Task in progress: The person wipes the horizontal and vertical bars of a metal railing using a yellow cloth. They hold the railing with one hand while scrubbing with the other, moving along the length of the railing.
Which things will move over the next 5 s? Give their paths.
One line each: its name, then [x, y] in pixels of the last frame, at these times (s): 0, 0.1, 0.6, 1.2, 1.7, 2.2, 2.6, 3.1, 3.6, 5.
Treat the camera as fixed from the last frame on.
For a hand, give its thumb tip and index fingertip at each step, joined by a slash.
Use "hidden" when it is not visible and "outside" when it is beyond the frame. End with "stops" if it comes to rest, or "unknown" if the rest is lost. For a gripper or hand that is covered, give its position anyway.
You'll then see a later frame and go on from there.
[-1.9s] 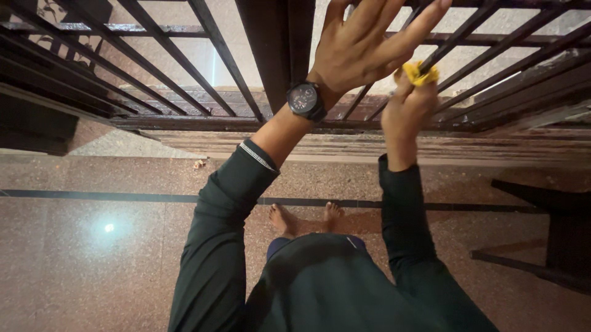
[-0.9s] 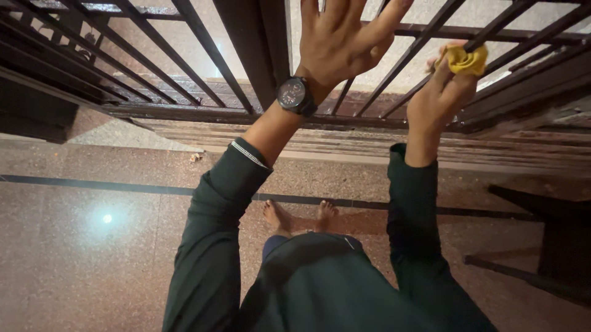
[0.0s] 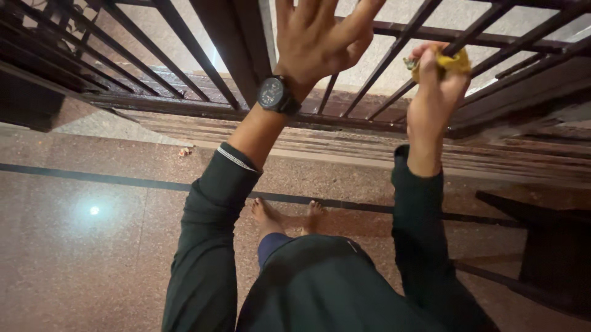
yellow cloth: [450, 63] [446, 56] [387, 102] [428, 82] [400, 88] [407, 82] [417, 71] [406, 111] [482, 71] [405, 118]
right hand: [423, 55]/[416, 57] [427, 46]/[416, 52] [380, 96]/[380, 95] [407, 80]/[410, 70] [394, 80]/[391, 82] [403, 73]/[400, 71] [409, 61]/[406, 61] [406, 101]/[412, 92] [464, 67]/[471, 54] [405, 118]/[400, 112]

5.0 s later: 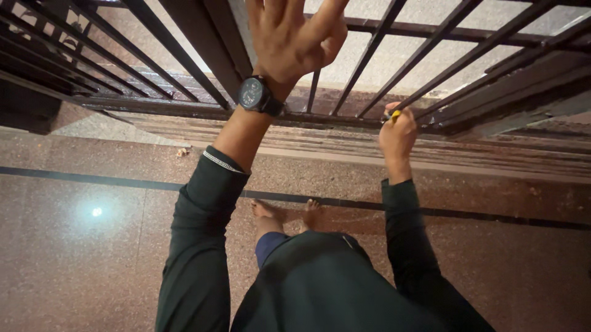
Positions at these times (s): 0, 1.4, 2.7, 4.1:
yellow cloth: [394, 115] [433, 84] [451, 64] [502, 82]
right hand: [395, 116]/[390, 109] [424, 94]/[427, 75] [435, 82]/[434, 66] [515, 93]/[514, 66]

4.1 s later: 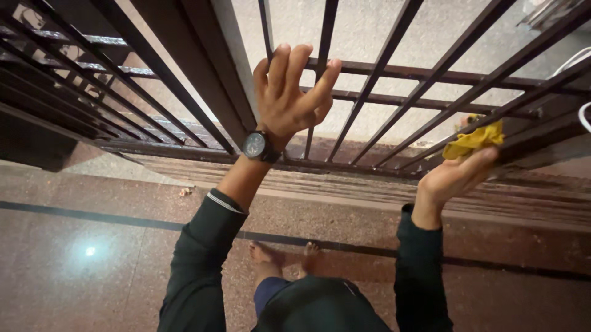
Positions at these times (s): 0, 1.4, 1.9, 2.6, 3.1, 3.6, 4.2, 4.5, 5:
yellow cloth: [475, 139] [435, 145] [413, 156] [553, 117] [544, 120] [497, 137] [427, 169] [443, 170] [519, 120]
left hand: [314, 78]/[337, 58] [359, 99]/[358, 80] [397, 102]/[413, 86] [391, 104]/[408, 85] [389, 103]/[404, 85] [393, 104]/[406, 85] [391, 102]/[406, 84] [393, 99]/[409, 79] [394, 98]/[408, 80]
right hand: [486, 149]/[484, 126] [433, 142]/[435, 144] [413, 153]/[413, 154] [545, 121]/[559, 107] [531, 114]/[541, 102] [492, 136]/[497, 125] [425, 163]/[426, 167] [439, 167]/[442, 160] [524, 116]/[522, 114]

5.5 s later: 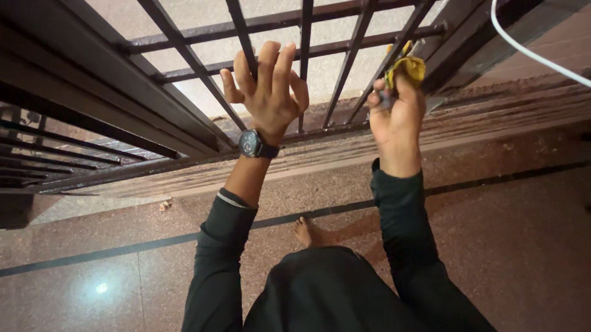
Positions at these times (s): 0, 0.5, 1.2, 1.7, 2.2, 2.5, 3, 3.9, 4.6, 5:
yellow cloth: [405, 70] [419, 54] [383, 57] [370, 58] [370, 65] [360, 67] [356, 69] [352, 75] [336, 79] [343, 69]
right hand: [401, 69]/[399, 68] [410, 61]/[414, 47] [392, 58]/[386, 54] [369, 57]/[358, 76] [380, 61]/[367, 70] [355, 71]/[341, 75] [343, 73]/[342, 70] [348, 84]/[364, 65] [336, 83]/[333, 80] [342, 73]/[343, 71]

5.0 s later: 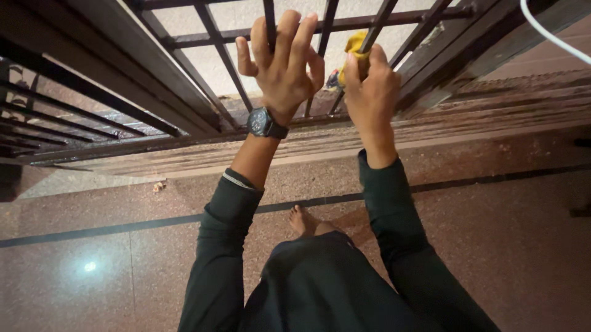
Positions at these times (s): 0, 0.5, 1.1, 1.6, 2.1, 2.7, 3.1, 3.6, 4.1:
yellow cloth: [356, 51] [331, 100] [343, 108] [335, 112] [272, 63] [268, 52] [290, 45] [284, 44] [283, 42]
left hand: [303, 42]/[308, 13] [300, 40]/[309, 11] [324, 85]/[315, 57] [328, 126]/[324, 115] [290, 74]/[281, 82] [271, 65]/[266, 58] [295, 49]/[285, 37] [287, 57]/[281, 27] [291, 46]/[278, 33]
right hand: [354, 55]/[354, 54] [329, 103]/[330, 99] [346, 117]/[340, 108] [344, 125]/[325, 101] [363, 49]/[373, 39] [357, 43]/[359, 44] [356, 40]/[364, 34] [356, 43]/[361, 41] [355, 45]/[361, 43]

